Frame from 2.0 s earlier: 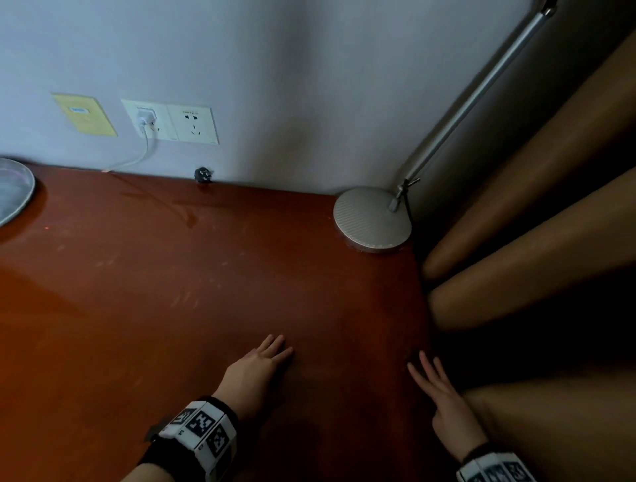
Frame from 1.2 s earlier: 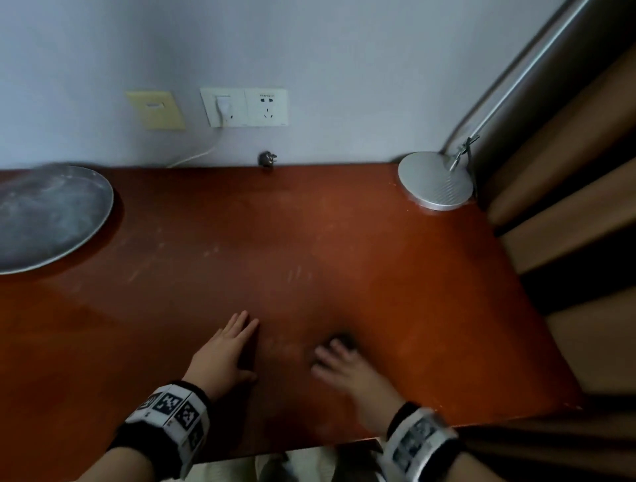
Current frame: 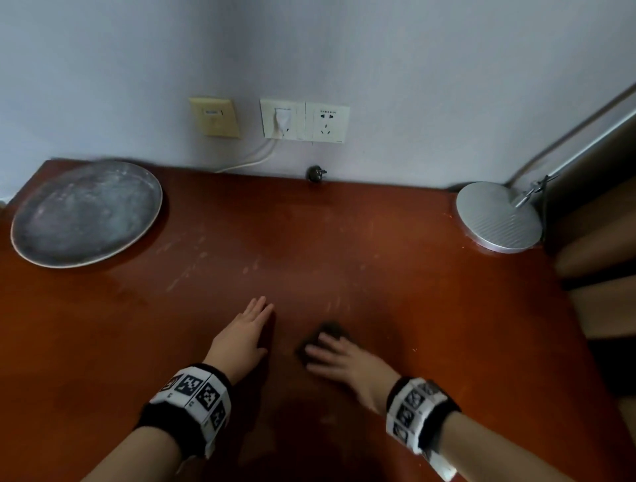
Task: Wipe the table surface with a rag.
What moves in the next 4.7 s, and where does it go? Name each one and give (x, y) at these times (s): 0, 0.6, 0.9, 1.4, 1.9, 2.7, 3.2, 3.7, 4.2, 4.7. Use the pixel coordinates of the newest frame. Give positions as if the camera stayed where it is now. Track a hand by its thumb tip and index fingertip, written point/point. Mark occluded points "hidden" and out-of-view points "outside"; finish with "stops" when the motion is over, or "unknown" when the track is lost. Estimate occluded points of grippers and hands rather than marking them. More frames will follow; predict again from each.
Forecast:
small dark brown rag: (323, 345) (381, 265) (376, 248) (374, 220) (374, 232) (436, 200) (457, 234) (355, 214) (318, 211) (238, 224)
left hand: (268, 338)/(276, 288) (315, 295)/(323, 257) (336, 264)/(350, 236) (379, 242)/(381, 222) (376, 253)/(391, 238) (353, 244)/(359, 222) (354, 245)/(358, 223) (311, 244)/(311, 216) (220, 254)/(223, 222) (153, 262)/(158, 228)
right hand: (345, 389)/(307, 367) (387, 292)/(357, 259) (387, 274)/(357, 249) (408, 265)/(406, 236) (388, 256)/(379, 235) (445, 220)/(430, 197) (460, 251)/(449, 228) (358, 236)/(338, 210) (321, 229)/(302, 213) (248, 245)/(221, 226)

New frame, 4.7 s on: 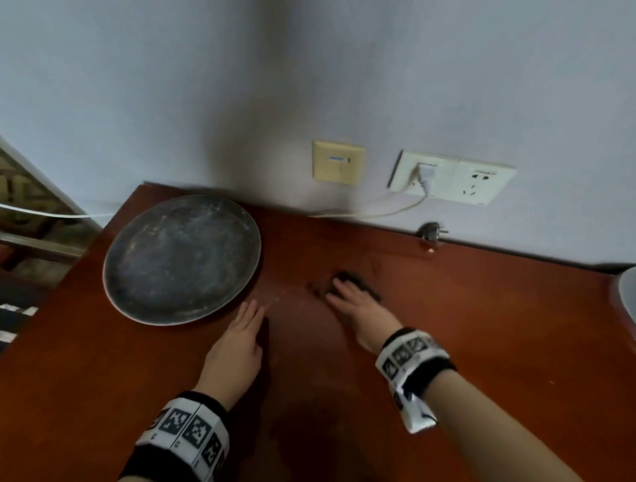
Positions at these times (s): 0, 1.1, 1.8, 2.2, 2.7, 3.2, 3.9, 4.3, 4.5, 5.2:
small dark brown rag: (346, 289) (290, 296) (212, 409) (213, 421) outside (5, 424) outside (11, 458) (17, 470) outside
left hand: (255, 334)/(263, 290) (214, 338)/(227, 296) (181, 382)/(201, 335) (154, 467)/(182, 412) outside/(166, 443) outside/(6, 389) outside/(3, 362) outside/(20, 370) outside/(35, 414) outside
right hand: (356, 317)/(325, 288) (294, 331)/(266, 295) outside/(162, 444) (226, 464)/(209, 412) outside (9, 480)/(2, 421) outside (18, 442)/(39, 432) (43, 462)/(79, 407) outside

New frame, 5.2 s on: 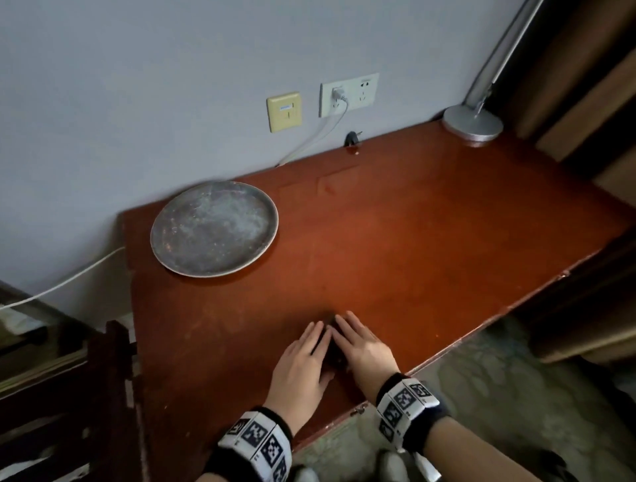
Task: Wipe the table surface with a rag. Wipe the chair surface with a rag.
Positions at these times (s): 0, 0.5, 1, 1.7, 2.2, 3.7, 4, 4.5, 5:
small dark brown rag: (332, 350) (434, 312) (379, 370) outside outside outside outside outside outside
left hand: (332, 359)/(330, 316) (369, 360)/(374, 329) (348, 350)/(359, 316) outside outside outside outside outside outside
right hand: (349, 392)/(337, 354) (465, 329)/(440, 290) (371, 407)/(354, 396) outside/(609, 468) outside outside outside outside outside

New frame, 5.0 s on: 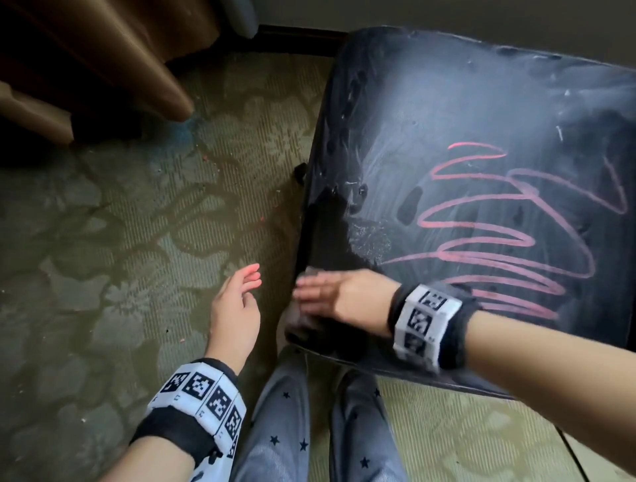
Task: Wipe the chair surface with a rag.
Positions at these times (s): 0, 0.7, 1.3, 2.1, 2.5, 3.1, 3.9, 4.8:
small dark brown rag: (306, 303) (367, 317) (377, 365) (396, 310) (424, 318) (399, 254) (417, 214) (419, 203)
left hand: (244, 293)/(259, 267) (274, 293)/(288, 264) (312, 299)/(333, 269) (409, 344)/(381, 299) (422, 322)/(421, 301) (392, 265)/(404, 231) (402, 259)/(420, 219) (412, 214)/(416, 180)
right hand: (310, 309)/(289, 293) (398, 322)/(373, 313) (400, 380)/(377, 356) (418, 327)/(434, 307) (436, 299)/(454, 301) (438, 281)/(456, 218) (436, 298)/(456, 232) (440, 280)/(459, 219)

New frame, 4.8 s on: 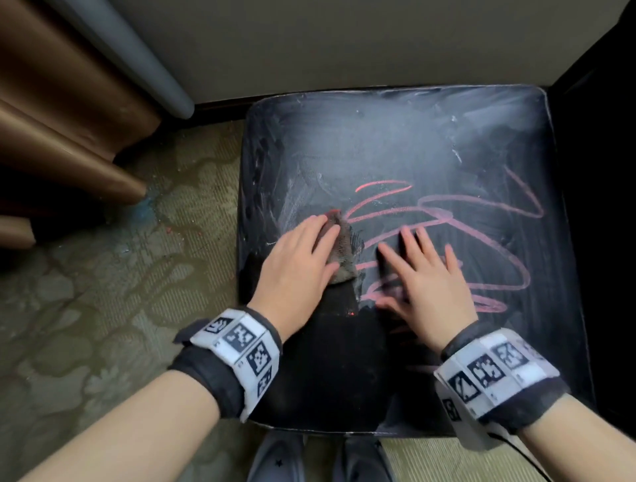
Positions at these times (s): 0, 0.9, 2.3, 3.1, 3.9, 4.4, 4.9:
small dark brown rag: (336, 248) (304, 240) (246, 180) (260, 200) (269, 165) (308, 230) (321, 177)
left hand: (330, 261)/(329, 227) (276, 264)/(294, 235) (236, 199)/(233, 172) (246, 226)/(247, 191) (242, 187)/(255, 152) (282, 251)/(301, 220) (303, 201)/(317, 165)
right hand: (383, 318)/(387, 253) (376, 269)/(375, 196) (362, 254)/(348, 170) (387, 285)/(357, 206) (389, 271)/(353, 195) (392, 268)/(352, 195) (348, 189)/(337, 168)

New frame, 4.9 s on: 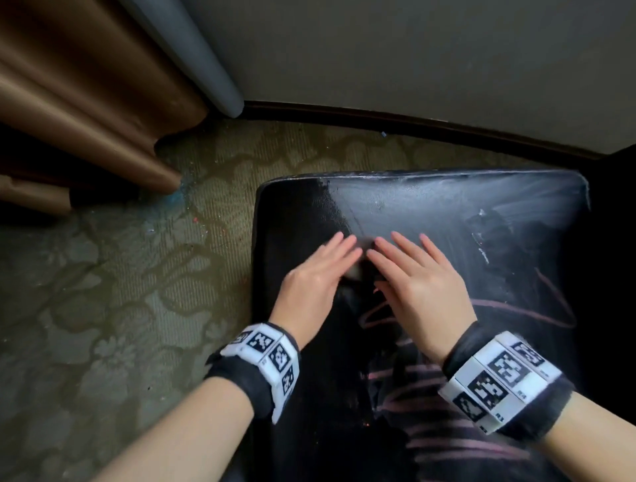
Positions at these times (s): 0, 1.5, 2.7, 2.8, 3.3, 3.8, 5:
small dark brown rag: (355, 258) (405, 158) (343, 274) (348, 307) (364, 324) (397, 207) (501, 185)
left hand: (330, 274)/(354, 242) (324, 280)/(304, 198) (322, 294)/(303, 198) (323, 295)/(302, 198) (326, 298)/(303, 198) (330, 286)/(346, 204) (340, 288)/(357, 213)
right hand: (379, 282)/(373, 255) (416, 182)/(392, 154) (337, 317)/(337, 304) (348, 336)/(342, 336) (360, 340)/(359, 341) (403, 241)/(385, 225) (510, 217)/(485, 191)

